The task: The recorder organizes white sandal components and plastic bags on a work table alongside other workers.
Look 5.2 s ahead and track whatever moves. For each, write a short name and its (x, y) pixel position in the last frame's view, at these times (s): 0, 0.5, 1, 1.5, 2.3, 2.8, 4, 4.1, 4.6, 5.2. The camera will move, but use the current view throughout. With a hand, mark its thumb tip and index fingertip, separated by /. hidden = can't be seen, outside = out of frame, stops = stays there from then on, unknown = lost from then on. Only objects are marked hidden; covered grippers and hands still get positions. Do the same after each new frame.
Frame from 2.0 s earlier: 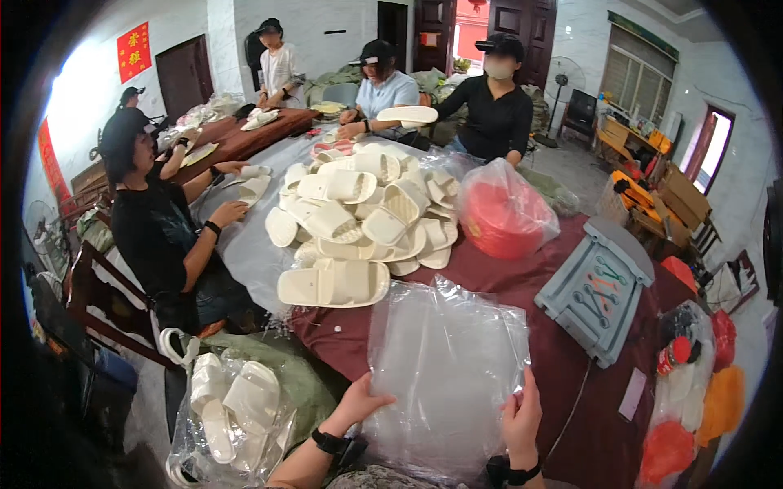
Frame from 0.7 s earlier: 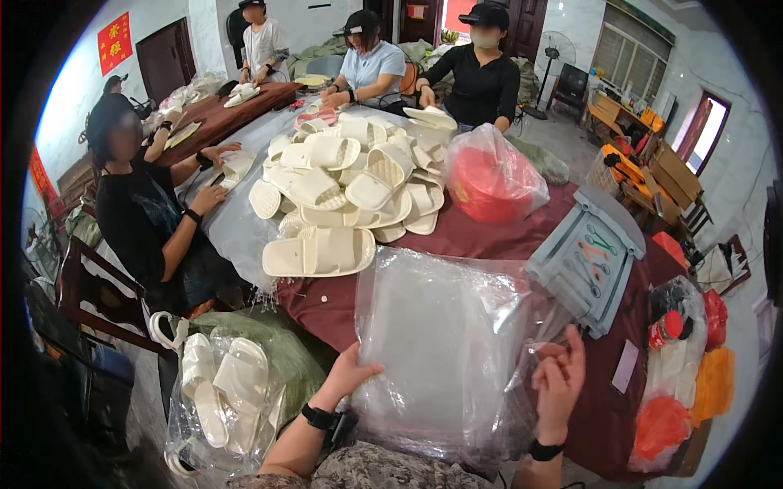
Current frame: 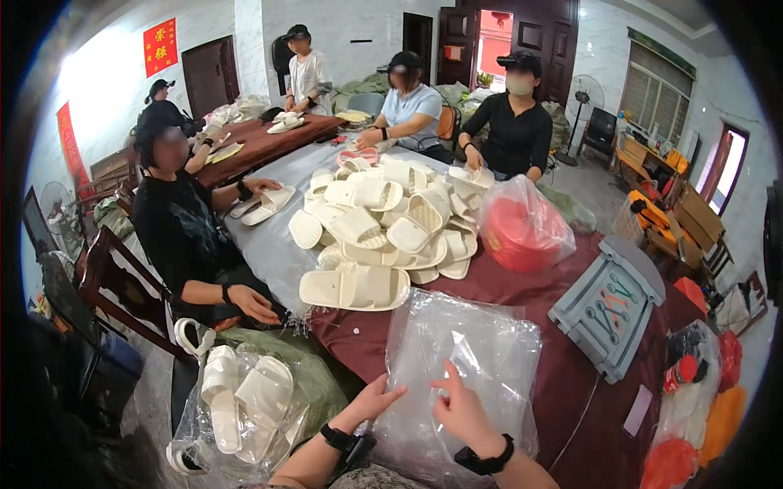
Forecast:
right hand: (440, 400)/(453, 360) (409, 409)/(432, 363) (593, 458)/(596, 461) (607, 488)/(621, 483) (624, 482)/(660, 459) (624, 484)/(667, 445) outside/(683, 424) outside/(679, 429) (650, 476)/(649, 458) (475, 330)/(496, 287)

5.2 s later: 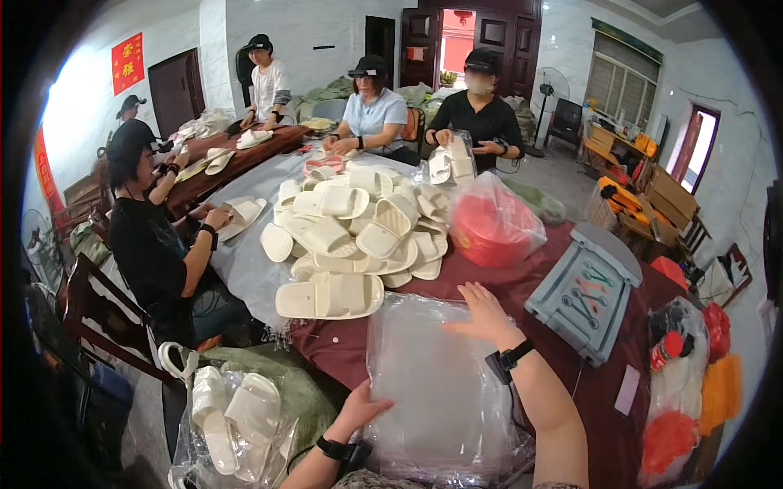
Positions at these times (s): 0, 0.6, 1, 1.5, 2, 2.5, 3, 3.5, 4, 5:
stack of clear plastic bags: (440, 389) (435, 395) (442, 395) (437, 389) (447, 366) (462, 318) (473, 320) (476, 307) (481, 331) (512, 315)
left hand: (390, 402)/(381, 383) (391, 413)/(382, 398) (395, 409)/(384, 387) (399, 410)/(396, 388) (339, 343)/(366, 352) (368, 352)/(367, 323) (383, 311)/(375, 280) (397, 310)/(390, 286) (421, 374)/(345, 230) (460, 377)/(421, 262)
right hand: (446, 329)/(463, 285) (444, 349)/(464, 327) (450, 355)/(466, 331) (456, 339)/(448, 293) (517, 317)/(515, 307) (542, 313)/(541, 309) (559, 315)/(557, 314) (553, 327)/(552, 326) (578, 338)/(575, 329) (582, 310)/(585, 293)

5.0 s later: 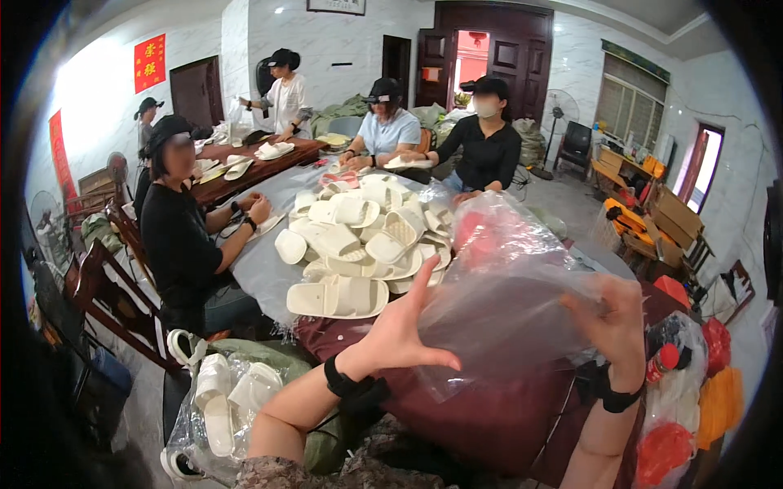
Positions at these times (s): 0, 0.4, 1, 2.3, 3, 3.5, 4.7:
stack of clear plastic bags: (508, 306) (518, 293) (440, 372) (433, 382) (433, 385) (427, 392) (437, 378)
left hand: (460, 360)/(432, 254) (468, 334)/(471, 302) (394, 357)/(395, 350) (395, 368)/(391, 351) (398, 373)/(389, 344) (388, 370)/(373, 346) (393, 366)/(384, 324)
right hand: (571, 303)/(573, 288) (587, 266)/(613, 222) (516, 344)/(543, 305) (504, 439)/(515, 421) (520, 421)/(526, 409) (494, 427)/(500, 409) (481, 371)/(491, 358)

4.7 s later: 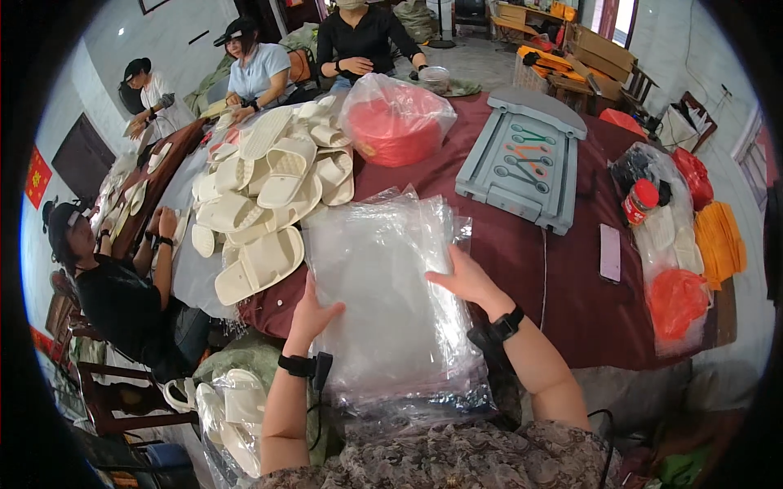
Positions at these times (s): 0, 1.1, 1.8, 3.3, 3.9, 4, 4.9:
stack of clear plastic bags: (389, 300) (383, 302) (401, 305) (402, 300) (381, 297) (380, 299) (417, 307)
left hand: (341, 307)/(312, 268) (328, 306)/(305, 283) (347, 312)/(335, 284) (349, 292)/(335, 280) (322, 299)/(294, 284) (325, 302)/(291, 288) (374, 281)/(356, 263)
right hand: (429, 274)/(437, 253) (419, 250)/(426, 233) (449, 272)/(477, 242) (446, 249)/(450, 234) (402, 230)/(412, 205) (408, 235)/(426, 208) (432, 205)/(440, 188)

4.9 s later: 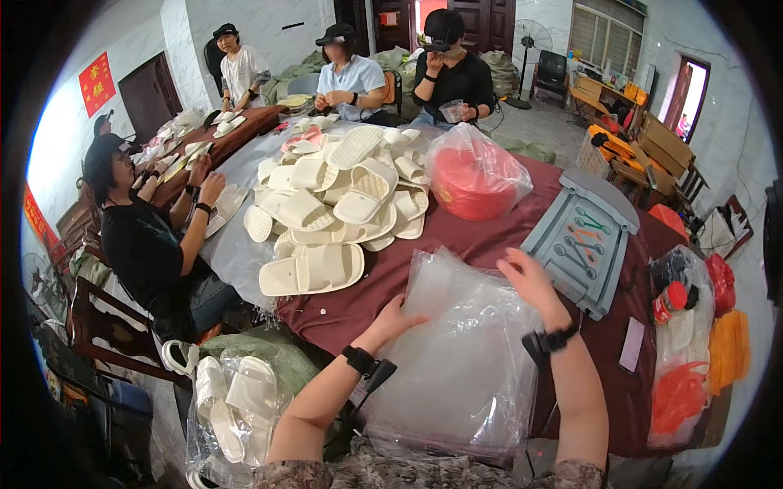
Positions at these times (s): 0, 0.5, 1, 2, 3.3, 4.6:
left hand: (425, 319)/(410, 297) (414, 319)/(402, 285) (420, 316)/(402, 287) (408, 319)/(400, 306) (420, 326)/(409, 305) (432, 323)/(423, 313)
right hand: (501, 267)/(510, 253) (447, 262)/(462, 258) (493, 286)/(504, 276) (518, 351)/(537, 331) (517, 335)/(524, 320) (513, 353)/(534, 336)

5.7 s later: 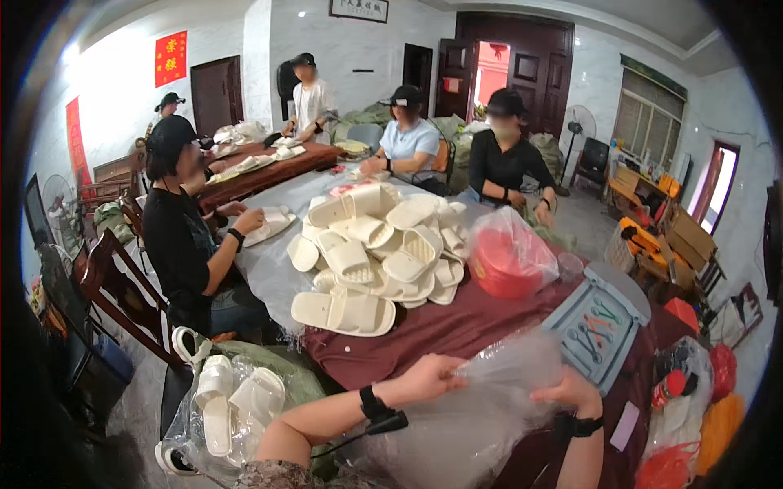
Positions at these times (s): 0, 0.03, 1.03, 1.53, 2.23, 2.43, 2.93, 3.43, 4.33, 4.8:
stack of clear plastic bags: (477, 413) (477, 410) (516, 395) (509, 403) (500, 401) (482, 394) (448, 396) stops
single clear plastic bag: hidden hidden (429, 425) (410, 398) (356, 384) (331, 359) (462, 338) (462, 395) hidden hidden
left hand: (463, 389)/(468, 376) (464, 385)/(469, 373) (403, 370)/(403, 354) (405, 335)/(416, 320) (344, 350)/(347, 343) (293, 321)/(297, 316) (375, 315)/(395, 291) (460, 350)/(471, 342) (483, 362)/(489, 335) (467, 352)/(460, 350)
right hand: (535, 400)/(535, 385) (535, 397)/(536, 384) (577, 407)/(577, 409) (573, 414)/(575, 410) (564, 407)/(566, 405) (553, 400)/(554, 396) (514, 392)/(516, 392) (518, 386)/(515, 386) (517, 395)/(519, 388) (554, 382)/(535, 385)

